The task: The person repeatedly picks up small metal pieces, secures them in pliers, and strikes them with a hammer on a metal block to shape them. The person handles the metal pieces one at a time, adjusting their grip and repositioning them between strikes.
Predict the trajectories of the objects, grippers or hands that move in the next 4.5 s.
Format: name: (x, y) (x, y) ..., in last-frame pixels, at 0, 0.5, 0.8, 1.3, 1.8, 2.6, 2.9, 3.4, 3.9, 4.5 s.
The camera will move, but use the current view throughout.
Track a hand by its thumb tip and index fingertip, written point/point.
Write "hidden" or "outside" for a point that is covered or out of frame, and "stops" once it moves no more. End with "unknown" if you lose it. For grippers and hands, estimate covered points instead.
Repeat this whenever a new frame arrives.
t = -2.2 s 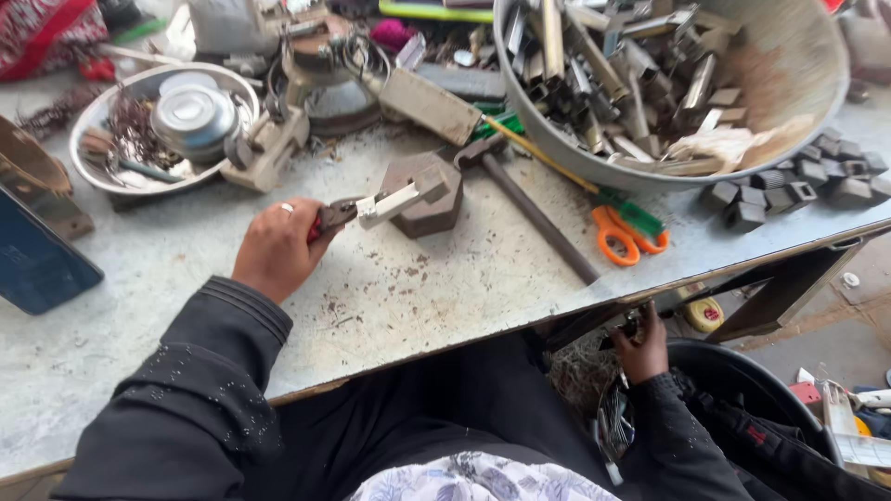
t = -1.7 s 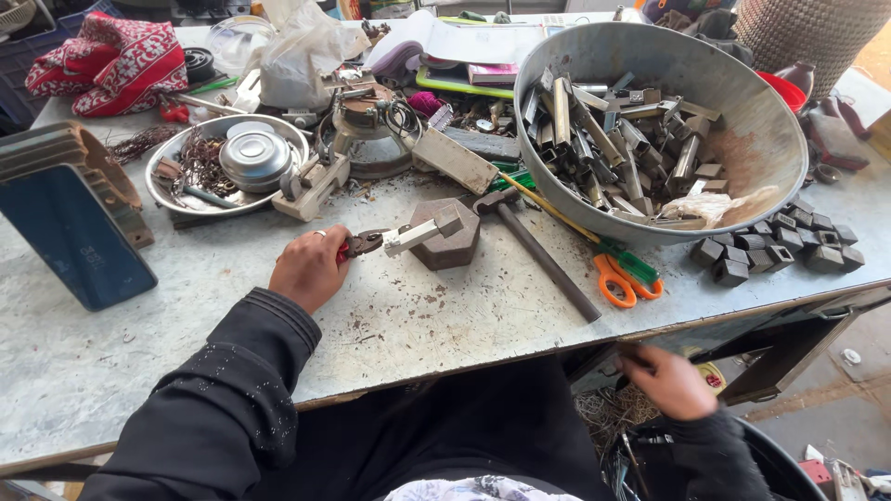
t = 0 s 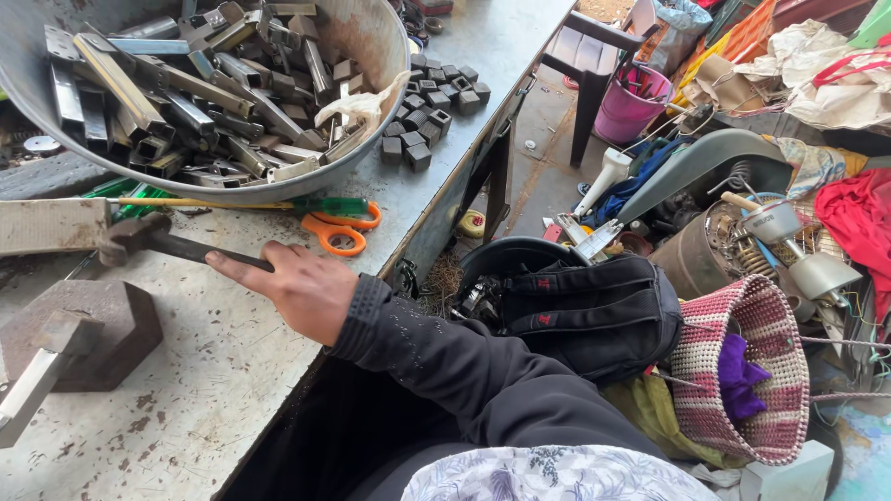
hammer: (195, 250) (233, 271) stops
small dark square cap: hidden hidden hidden hidden hidden hidden outside outside outside (9, 341)
right hand: (281, 283)/(211, 255) (159, 391)/(113, 341) unknown

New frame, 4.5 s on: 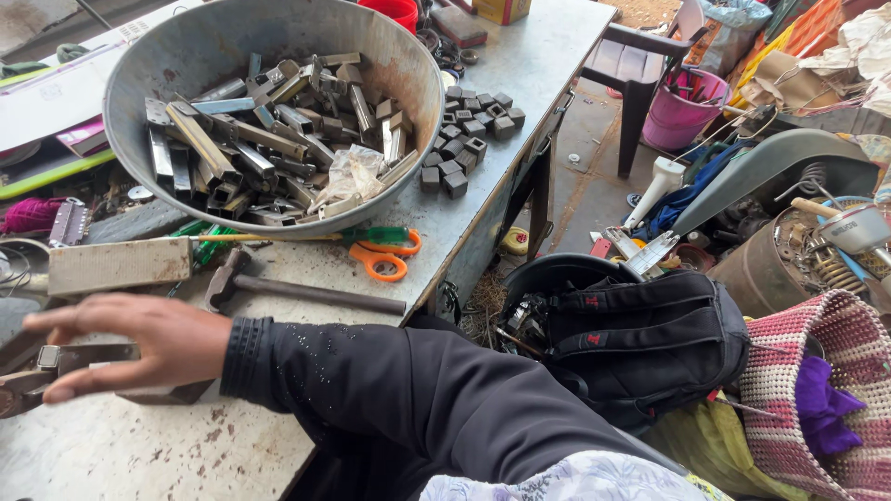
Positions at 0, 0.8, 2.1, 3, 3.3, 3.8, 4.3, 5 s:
red-handled pliers: (11, 392) outside outside outside outside outside outside outside
hammer: (299, 291) (283, 277) (205, 257) (290, 286) (305, 284) stops
metal tube bracket with flat tab: (67, 359) (90, 355) (71, 398) (107, 356) (108, 351) (115, 346) (115, 360) (110, 361)
small dark square cap: (129, 336) (161, 335) (125, 374) (168, 331) (168, 325) (176, 322) (168, 338) (168, 336)
left hand: (48, 327)/(88, 309) outside outside outside outside outside outside outside
right hand: (73, 396)/(34, 321) (319, 298)/(289, 269) (289, 327)/(242, 277) (345, 307)/(315, 277) (693, 194)/(734, 155) (613, 269)/(550, 225) (318, 329)/(299, 308) (340, 305)/(326, 272)

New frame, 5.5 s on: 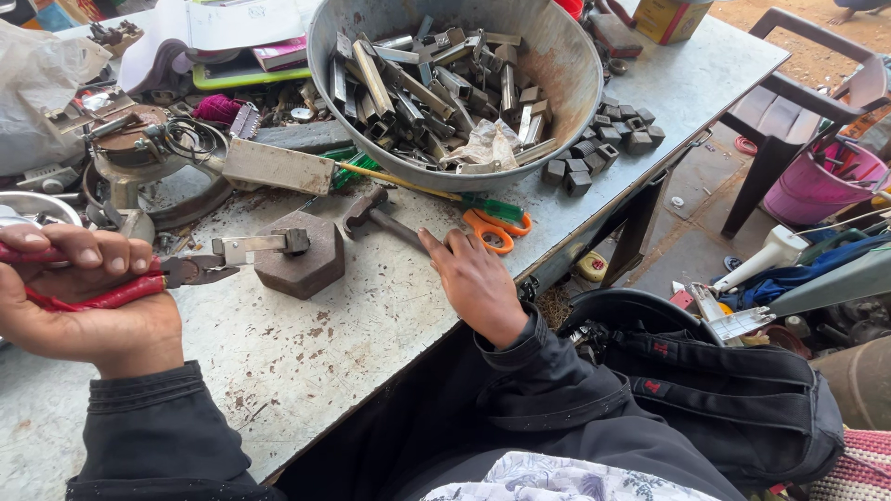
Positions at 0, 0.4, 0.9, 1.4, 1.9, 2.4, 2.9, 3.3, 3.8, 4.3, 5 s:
red-handled pliers: (125, 284) (141, 273) (137, 276) (120, 285) (113, 287) (121, 289) (123, 300) (133, 304) (127, 303) (200, 315) (292, 331)
hammer: (408, 234) (408, 234) (408, 234) (400, 228) (399, 193) (424, 129) (462, 119) (332, 222) (303, 235) (320, 224) (380, 195)
metal tube bracket with flat tab: (251, 246) (248, 241) (248, 244) (246, 250) (231, 253) (221, 259) (216, 270) (221, 274) (218, 279) (238, 274) (264, 267)
small dark square cap: (297, 241) (296, 238) (295, 240) (285, 244) (264, 252) (251, 258) (241, 266) (248, 267) (241, 268) (239, 261) (260, 251)
left hand: outside/(67, 272) (43, 277)/(103, 275) (38, 284)/(97, 278) outside/(64, 259) outside/(58, 247) (23, 262)/(82, 250) (38, 269)/(92, 248) (68, 272)/(113, 256) (106, 281)/(143, 257) (225, 294)/(232, 267) (323, 323)/(324, 304)
right hand: (433, 266)/(423, 229) (437, 263)/(421, 227) (431, 267)/(424, 233) (435, 265)/(429, 225) (419, 272)/(419, 218) (414, 258)/(399, 200) (433, 256)/(428, 213) (390, 274)/(364, 224) (371, 276)/(339, 233) (384, 273)/(358, 219) (415, 270)/(403, 209)

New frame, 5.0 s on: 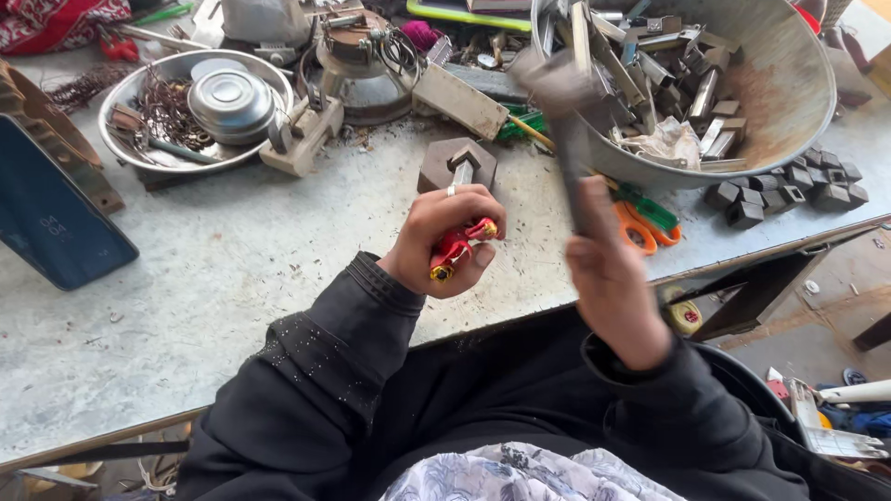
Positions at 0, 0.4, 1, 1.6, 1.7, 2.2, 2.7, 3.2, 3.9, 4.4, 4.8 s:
red-handled pliers: (459, 239) (413, 197) (311, 159) (312, 161) (314, 159) (336, 167) (357, 173) (349, 171) (359, 175) stops
hammer: (571, 153) (538, 156) (520, 179) (517, 157) (516, 157) (551, 192) stops
metal tube bracket with flat tab: (461, 175) (456, 167) (408, 154) (406, 159) (408, 161) (437, 189) (456, 207) (441, 207) (450, 203) stops
small dark square cap: (464, 160) (463, 158) (445, 149) (442, 154) (443, 156) (474, 194) (495, 220) (476, 224) (501, 233) stops
left hand: (486, 244)/(497, 227) (438, 192)/(450, 182) (220, 117)/(264, 122) (232, 111)/(266, 118) (237, 109)/(268, 115) (260, 102)/(301, 114) (286, 110)/(329, 122) (269, 100)/(323, 116) (286, 110)/(338, 127) (309, 110)/(353, 130) (303, 110)/(347, 130)
right hand: (567, 236)/(581, 175) (552, 226)/(558, 170) (534, 261)/(541, 203) (535, 210)/(529, 165) (538, 204)/(527, 165) (474, 220)/(475, 167) (475, 237)/(487, 208) (481, 254)/(468, 230) (480, 244)/(492, 224) (484, 238)/(498, 220) (482, 239)/(502, 223)

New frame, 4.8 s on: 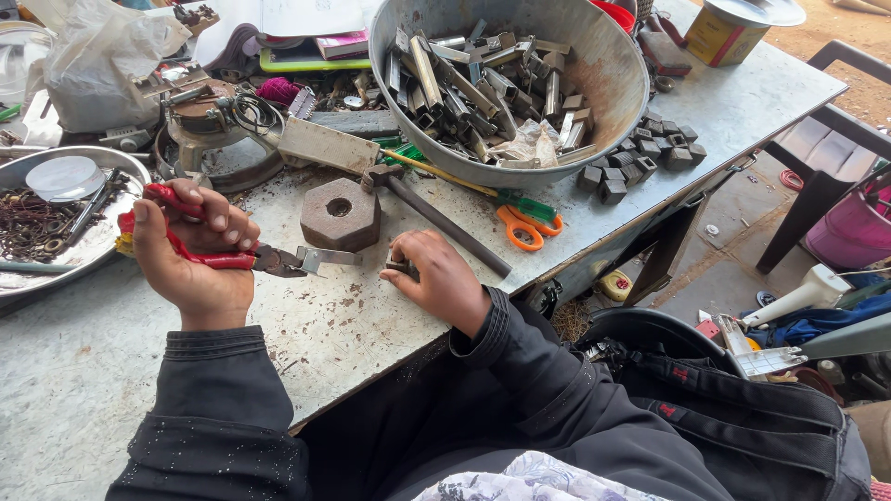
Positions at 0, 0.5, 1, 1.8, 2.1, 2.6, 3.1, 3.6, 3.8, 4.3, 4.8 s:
red-handled pliers: (227, 250) (228, 250) (230, 247) (233, 249) (229, 253) (226, 248) (222, 249) (223, 252) (221, 251) (260, 257) (276, 252)
metal tube bracket with flat tab: (329, 259) (331, 258) (331, 255) (331, 256) (329, 259) (330, 256) (327, 257) (328, 258) (326, 258) (361, 274) (374, 278)
small dark square cap: (398, 260) (398, 263) (397, 261) hidden hidden (471, 222) (474, 217) (621, 183) (582, 181) stops
left hand: (131, 208)/(196, 213) (136, 207)/(197, 214) (136, 214)/(199, 221) (137, 214)/(198, 222) (136, 223)/(199, 228) (130, 217)/(191, 227) (133, 216)/(185, 230) (127, 221)/(187, 230) (119, 224)/(185, 231) (144, 225)/(222, 217) (179, 214)/(229, 209)
right hand: (382, 279)/(397, 258) (384, 282)/(396, 266) (386, 282)/(397, 267) (517, 152)/(502, 158) (659, 37)/(655, 53) (455, 233)/(466, 222) (465, 235)/(483, 225) (601, 185)/(612, 186) (575, 203)/(581, 189) (386, 319)/(377, 260) (397, 299)/(384, 260)

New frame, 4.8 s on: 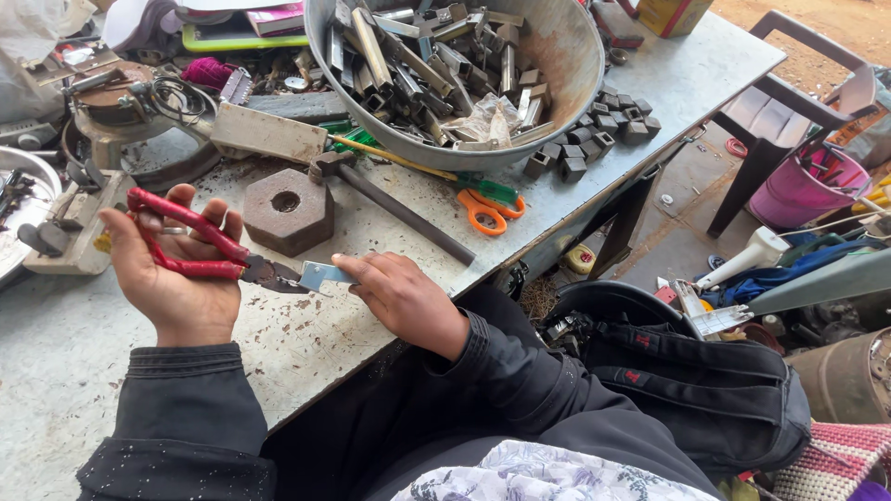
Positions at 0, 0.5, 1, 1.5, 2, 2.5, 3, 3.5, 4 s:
red-handled pliers: (216, 255) (209, 246) (154, 245) (173, 250) (182, 246) (182, 257) (181, 259) (166, 231) (176, 233)
metal tube bracket with flat tab: (329, 276) (333, 269) (351, 256) (559, 7) hidden hidden hidden hidden hidden
shiny metal tube bracket with cap: hidden hidden hidden hidden hidden hidden hidden (346, 231) (344, 261)
left hand: (93, 219)/(156, 210) (83, 224)/(144, 218) (22, 241)/(81, 219) (38, 225)/(101, 218) (60, 212)/(121, 210) (101, 230)/(138, 225) (99, 231)/(144, 218) (32, 219)/(98, 196) (34, 219)/(101, 179)
right hand: (355, 296)/(338, 256) (366, 284)/(345, 248) (379, 274)/(368, 238) (532, 56)/(564, 2) (533, 68)/(522, 66) (537, 91)/(532, 91) (543, 33)/(558, 14) (363, 245)/(361, 229) (364, 266)/(356, 254)

